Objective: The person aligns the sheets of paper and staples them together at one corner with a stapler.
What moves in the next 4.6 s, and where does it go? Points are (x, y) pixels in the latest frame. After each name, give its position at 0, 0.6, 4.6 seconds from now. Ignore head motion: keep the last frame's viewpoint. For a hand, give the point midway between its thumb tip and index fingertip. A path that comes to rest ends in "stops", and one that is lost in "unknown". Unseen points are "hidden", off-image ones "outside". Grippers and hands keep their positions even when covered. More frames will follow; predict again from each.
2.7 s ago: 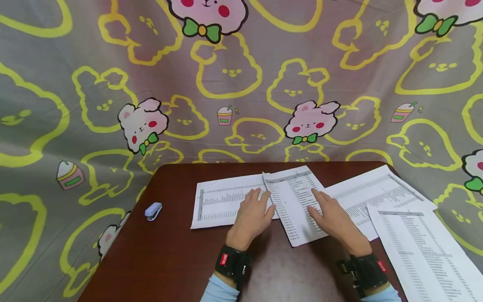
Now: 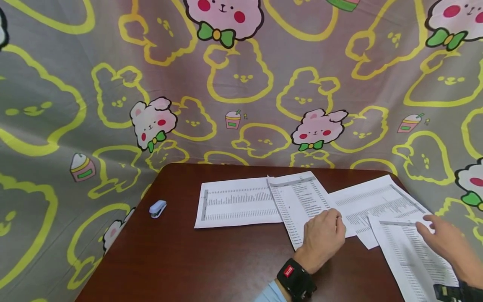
left hand: (326, 216) (338, 218) (369, 256)
right hand: (407, 220) (417, 229) (436, 257)

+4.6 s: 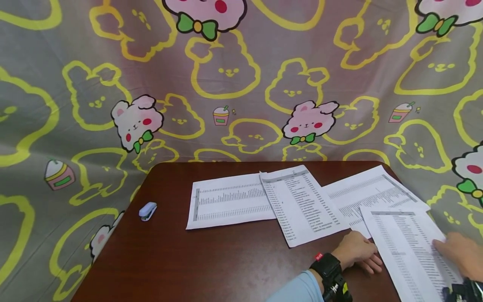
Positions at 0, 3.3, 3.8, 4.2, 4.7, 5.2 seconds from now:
printed white paper sheet: (414, 254) (405, 243) (399, 237) (391, 232) (384, 228) (377, 225)
left hand: (363, 249) (342, 235) (335, 231) (329, 226) (322, 220) (316, 215)

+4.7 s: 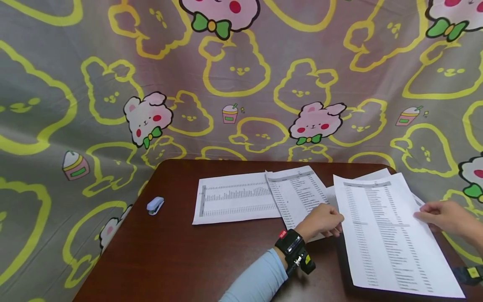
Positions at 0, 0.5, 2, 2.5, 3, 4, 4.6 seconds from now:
printed white paper sheet: (389, 229) (382, 226) (358, 216) (345, 219) (337, 220) (322, 222) (312, 227)
left hand: (327, 220) (322, 214) (297, 205) (285, 208) (277, 210) (264, 212) (256, 217)
right hand: (401, 215) (393, 211) (370, 204) (360, 206) (353, 208) (338, 209) (330, 214)

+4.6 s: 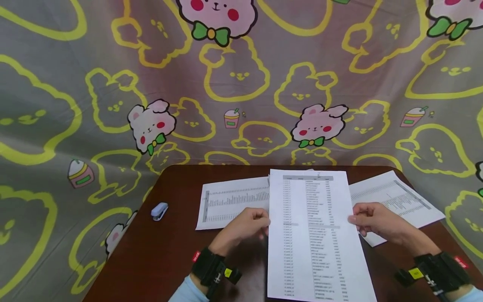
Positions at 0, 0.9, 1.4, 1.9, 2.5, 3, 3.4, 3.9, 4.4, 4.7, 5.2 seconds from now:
printed white paper sheet: (315, 231) (306, 239) (305, 242) (301, 247) (299, 251) (297, 253) (296, 254) (294, 257) stops
left hand: (258, 221) (252, 230) (251, 231) (250, 235) (248, 240) (247, 244) (246, 247) (246, 251) stops
right hand: (333, 217) (323, 225) (322, 229) (320, 235) (318, 240) (317, 243) (316, 245) (315, 249) stops

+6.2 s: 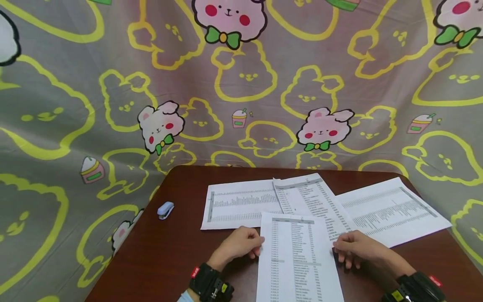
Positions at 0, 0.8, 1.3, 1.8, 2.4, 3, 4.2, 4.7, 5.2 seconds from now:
left hand: (251, 240) (260, 229) (269, 224) (276, 222) (285, 220) (298, 217) (312, 211) (313, 212) (320, 209)
right hand: (321, 245) (330, 233) (338, 231) (348, 230) (357, 228) (364, 224) (378, 217) (379, 217) (386, 216)

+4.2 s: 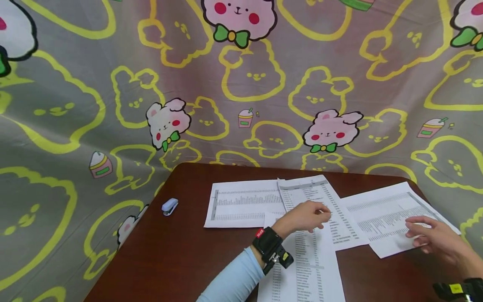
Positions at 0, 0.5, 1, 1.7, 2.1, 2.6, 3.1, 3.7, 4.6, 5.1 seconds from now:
left hand: (317, 213) (318, 214) (325, 211) (332, 212) (335, 207) (332, 204) (330, 197) (330, 195) (325, 193) (330, 199)
right hand: (384, 222) (385, 221) (392, 220) (399, 220) (409, 222) (413, 224) (415, 225) (422, 225) (427, 227) (427, 227)

